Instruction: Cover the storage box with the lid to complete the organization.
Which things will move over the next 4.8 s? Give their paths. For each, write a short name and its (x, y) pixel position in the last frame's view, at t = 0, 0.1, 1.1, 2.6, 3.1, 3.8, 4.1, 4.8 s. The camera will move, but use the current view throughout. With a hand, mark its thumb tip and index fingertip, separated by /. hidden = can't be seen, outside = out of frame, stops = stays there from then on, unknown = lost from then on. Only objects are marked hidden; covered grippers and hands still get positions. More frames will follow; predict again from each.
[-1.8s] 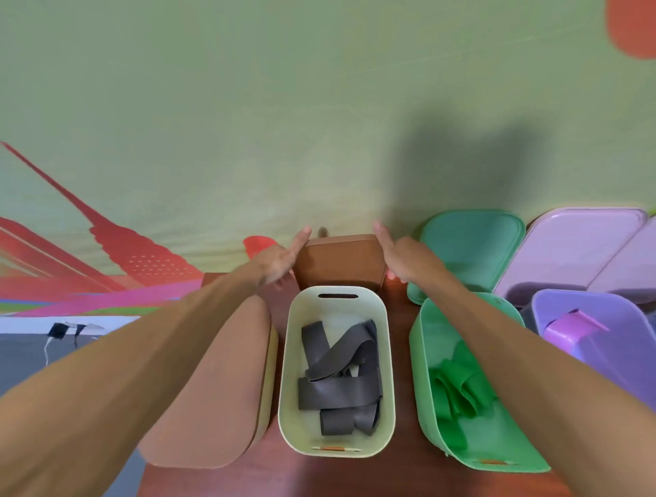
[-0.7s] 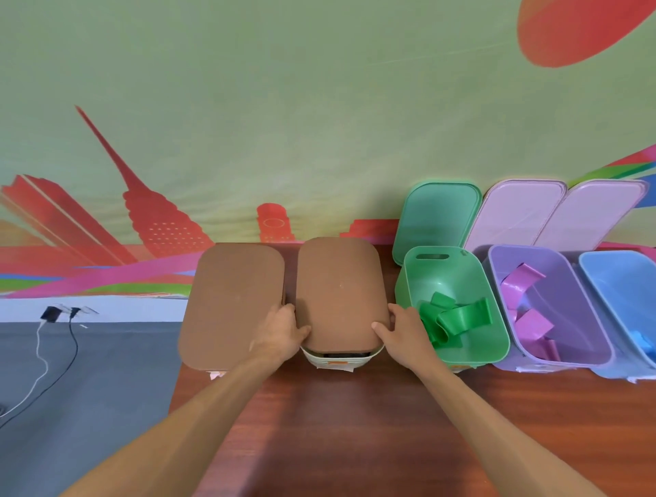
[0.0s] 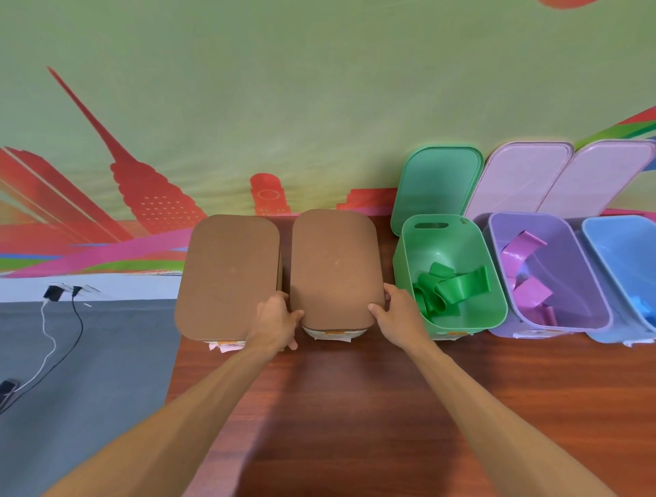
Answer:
green lid: (437, 187) (437, 187) (437, 187) (446, 222) (449, 269) (440, 274) (441, 274) (450, 274)
left hand: (297, 310)/(286, 297) (297, 310)/(286, 297) (416, 190)/(398, 180) (447, 237)/(438, 231) (449, 321)/(422, 288) (426, 321)/(404, 298) (422, 320)/(404, 304) (475, 242)/(456, 227)
right hand: (369, 305)/(377, 288) (368, 305)/(377, 289) (535, 182)/(532, 189) (487, 237)/(483, 243) (497, 318)/(489, 286) (482, 324)/(490, 301) (483, 325)/(486, 299) (584, 241)/(592, 238)

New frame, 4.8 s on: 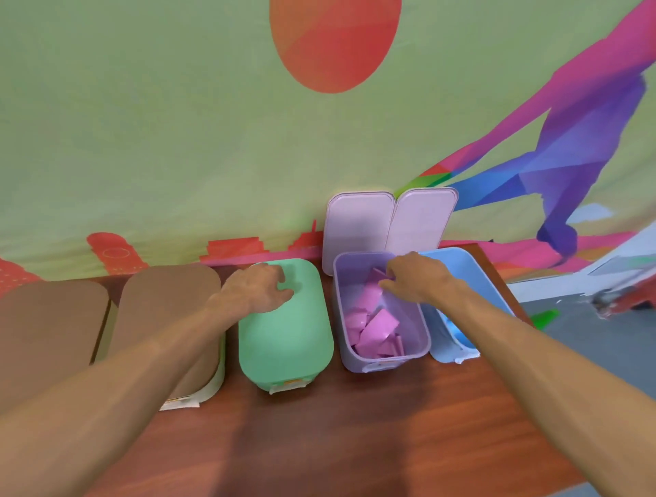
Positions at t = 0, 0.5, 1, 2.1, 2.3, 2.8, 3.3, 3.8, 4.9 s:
pink lid: (358, 226) (358, 226) (360, 227) (373, 284) (374, 301) (377, 307) (377, 308) (379, 309) (386, 306)
left hand: (291, 288)/(283, 273) (338, 200)/(327, 220) (338, 192)/(330, 218) (357, 315)/(347, 303) (347, 333)/(338, 317) (345, 342)/(341, 324) (345, 347)/(344, 334) (352, 332)/(339, 317) (430, 185)/(404, 206)
right hand: (382, 278)/(393, 274) (404, 202)/(424, 207) (396, 186)/(400, 202) (419, 304)/(420, 297) (422, 322)/(425, 318) (425, 333)/(426, 324) (424, 339)/(424, 323) (427, 337)/(434, 341) (460, 182)/(476, 204)

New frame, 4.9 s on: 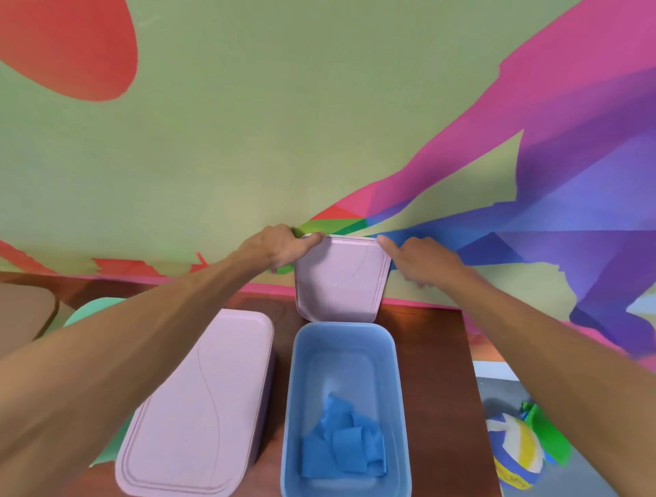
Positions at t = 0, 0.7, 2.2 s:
pink lid: (341, 278) (344, 335) (350, 416)
left hand: (324, 232)/(297, 254) (306, 356)/(297, 344) (289, 439)/(277, 430)
right hand: (381, 233)/(405, 270) (403, 352)/(402, 365) (411, 460)/(420, 463)

